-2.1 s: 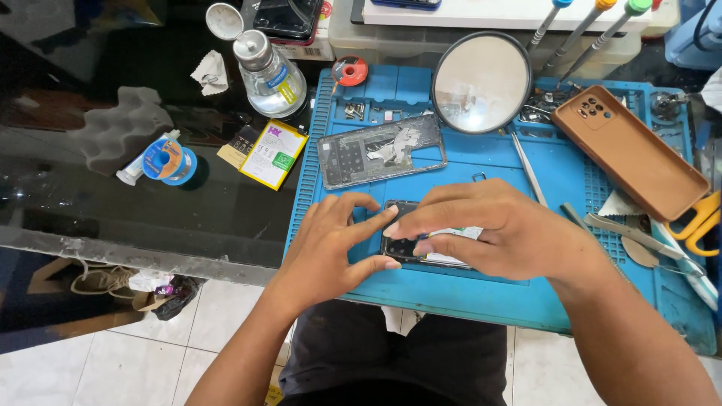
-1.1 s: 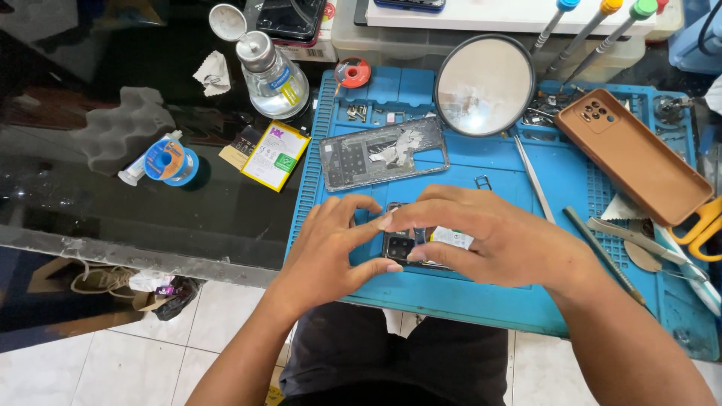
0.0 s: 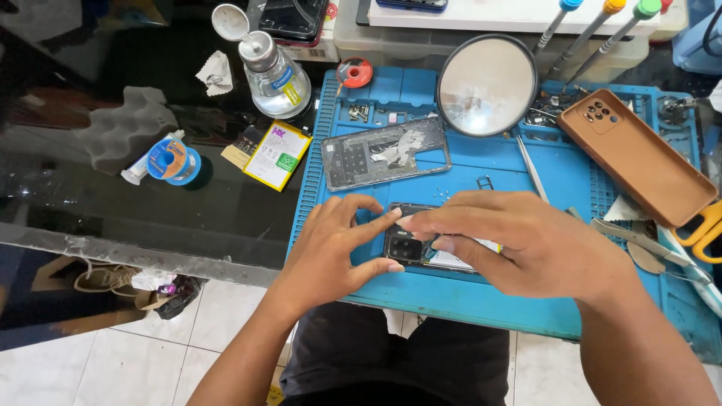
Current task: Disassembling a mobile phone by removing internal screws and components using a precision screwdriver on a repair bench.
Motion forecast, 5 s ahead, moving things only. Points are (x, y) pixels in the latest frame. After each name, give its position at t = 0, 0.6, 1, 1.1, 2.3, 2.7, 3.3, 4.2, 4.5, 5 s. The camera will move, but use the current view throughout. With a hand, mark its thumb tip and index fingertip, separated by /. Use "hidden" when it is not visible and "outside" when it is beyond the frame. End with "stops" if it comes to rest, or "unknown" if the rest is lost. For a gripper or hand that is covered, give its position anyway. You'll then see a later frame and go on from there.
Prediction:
blue precision screwdriver: (430, 245) (430, 239) (430, 236) (433, 235) (524, 136) (532, 127) (470, 171) hidden hidden hidden
left hand: (397, 267)/(400, 212) (399, 267)/(400, 212) (398, 267)/(398, 217) (397, 268)/(399, 212) (427, 191)/(424, 190) (431, 186)/(434, 189) (407, 242)/(410, 201) (394, 271)/(392, 238) (396, 271)/(392, 237) (395, 271)/(396, 225)
right hand: (443, 246)/(408, 226) (439, 256)/(393, 243) (430, 256)/(395, 221) (420, 251)/(400, 229) (520, 127)/(547, 89) (529, 116)/(555, 79) (452, 179)/(470, 133) (386, 252)/(372, 222) (390, 245)/(355, 234) (387, 245)/(357, 222)

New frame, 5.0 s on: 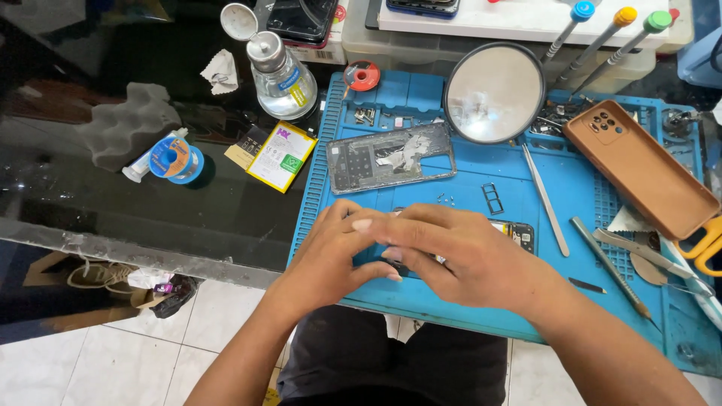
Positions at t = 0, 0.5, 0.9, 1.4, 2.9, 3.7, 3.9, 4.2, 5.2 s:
blue precision screwdriver: hidden (394, 240) (395, 240) (396, 240) (404, 229) (399, 235) (398, 236) (400, 233) (402, 230)
left hand: (400, 277)/(401, 231) (400, 280)/(384, 248) (399, 271)/(401, 244) (400, 276)/(399, 235) (399, 279)/(397, 241) (399, 276)/(403, 227) (400, 277)/(398, 238) stops
right hand: (394, 251)/(366, 228) (393, 252)/(364, 218) (385, 262)/(363, 229) (392, 255)/(371, 225) (400, 245)/(382, 212) (397, 257)/(370, 232) (398, 251)/(373, 222) (403, 246)/(376, 214) (402, 247)/(376, 206)

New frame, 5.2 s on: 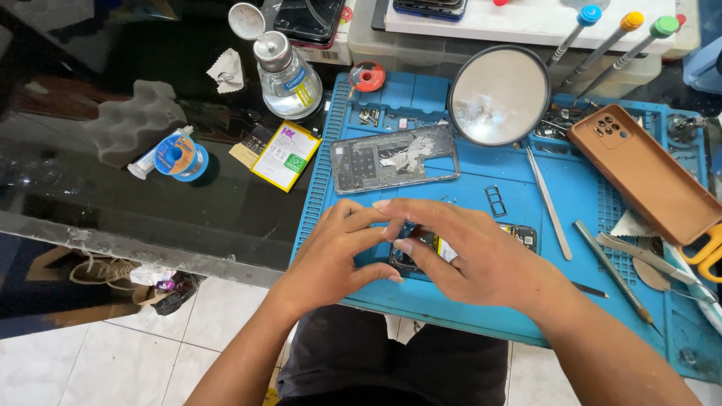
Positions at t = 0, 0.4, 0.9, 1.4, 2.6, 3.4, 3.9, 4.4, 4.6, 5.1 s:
blue precision screwdriver: (406, 230) (405, 232) (395, 240) (400, 240) (419, 239) hidden hidden hidden hidden hidden
right hand: (405, 247)/(380, 206) (405, 246)/(378, 210) (397, 253)/(368, 215) (404, 254)/(373, 219) (405, 260)/(393, 227) (426, 266)/(387, 250) (430, 260)/(396, 240) (426, 264)/(394, 243) (429, 265)/(395, 245) (422, 261)/(392, 241)

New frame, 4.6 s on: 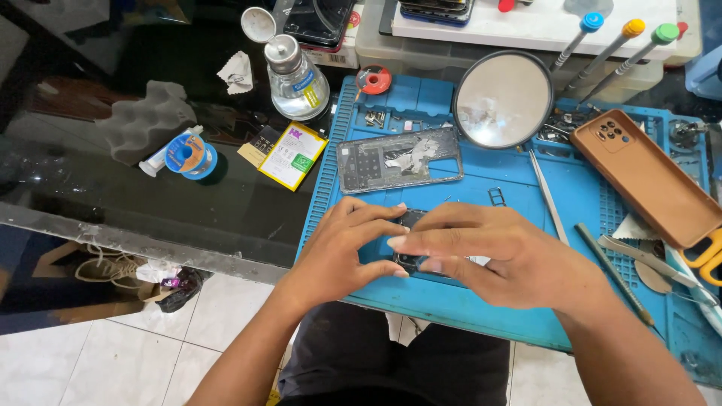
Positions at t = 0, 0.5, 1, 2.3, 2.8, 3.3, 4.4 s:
blue precision screwdriver: hidden hidden (432, 244) (423, 239) (458, 203) (525, 155) (431, 224)
left hand: (405, 275)/(409, 234) (406, 276)/(406, 234) (405, 276)/(406, 234) (407, 274)/(407, 235) (408, 276)/(409, 244) (403, 262)/(416, 265) (388, 259)/(396, 252)
right hand: (433, 262)/(400, 242) (426, 259)/(397, 238) (427, 253)/(399, 240) (415, 257)/(388, 220) (451, 214)/(447, 162) (506, 159)/(545, 100) (420, 235)/(414, 190)

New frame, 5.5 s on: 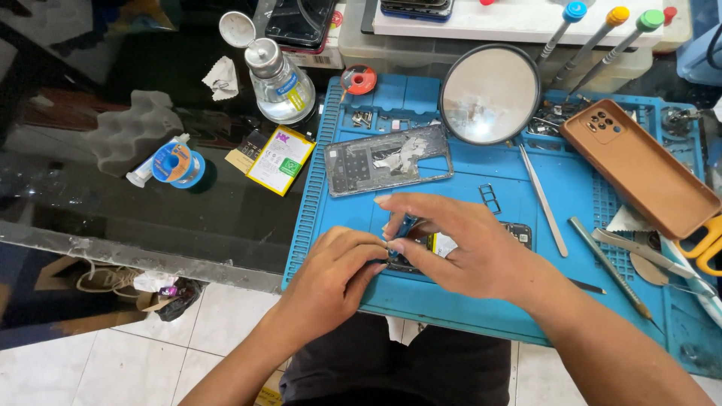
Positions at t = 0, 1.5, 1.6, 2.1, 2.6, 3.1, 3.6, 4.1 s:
blue precision screwdriver: (404, 229) hidden hidden (492, 256) (521, 272) (541, 267) (540, 268) (480, 289)
left hand: (383, 266)/(386, 255) (374, 261)/(377, 268) (377, 262)/(378, 268) (372, 265)/(384, 260) (372, 257)/(381, 260) (420, 199)/(427, 204) (435, 184)/(441, 188) (416, 216)/(425, 210)
right hand: (398, 244)/(380, 204) (398, 248)/(401, 252) (399, 249)/(399, 255) (498, 267)/(503, 251) (531, 281)/(540, 270) (551, 274)/(560, 266) (548, 276)/(559, 268) (485, 297)/(495, 287)

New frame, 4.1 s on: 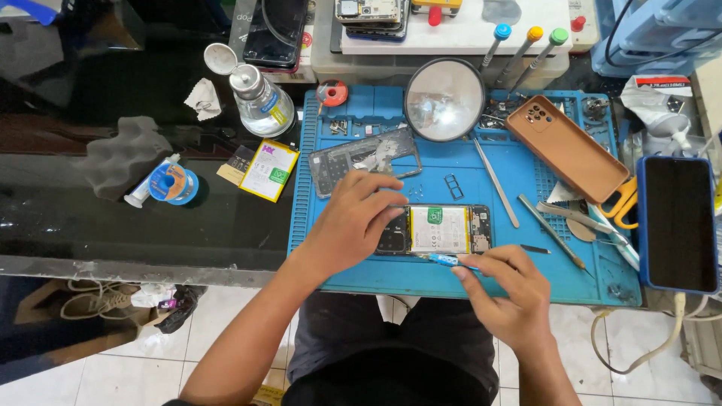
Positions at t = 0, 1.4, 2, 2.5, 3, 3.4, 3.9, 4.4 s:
blue precision screwdriver: (453, 262) hidden hidden (426, 233) (500, 199) (534, 210) (565, 209) (553, 206)
left hand: (396, 208)/(402, 202) (364, 231)/(369, 226) (367, 235)/(371, 228) (400, 236)/(396, 236) (419, 186)/(418, 187) (410, 184)/(415, 182) (391, 262)/(383, 197) (376, 264)/(380, 203)
right hand: (458, 268)/(465, 258) (410, 242)/(404, 253) (419, 251)/(408, 252) (429, 238)/(427, 232) (504, 203)/(508, 196) (537, 214)/(546, 192) (574, 207)/(591, 196) (554, 202)/(588, 177)

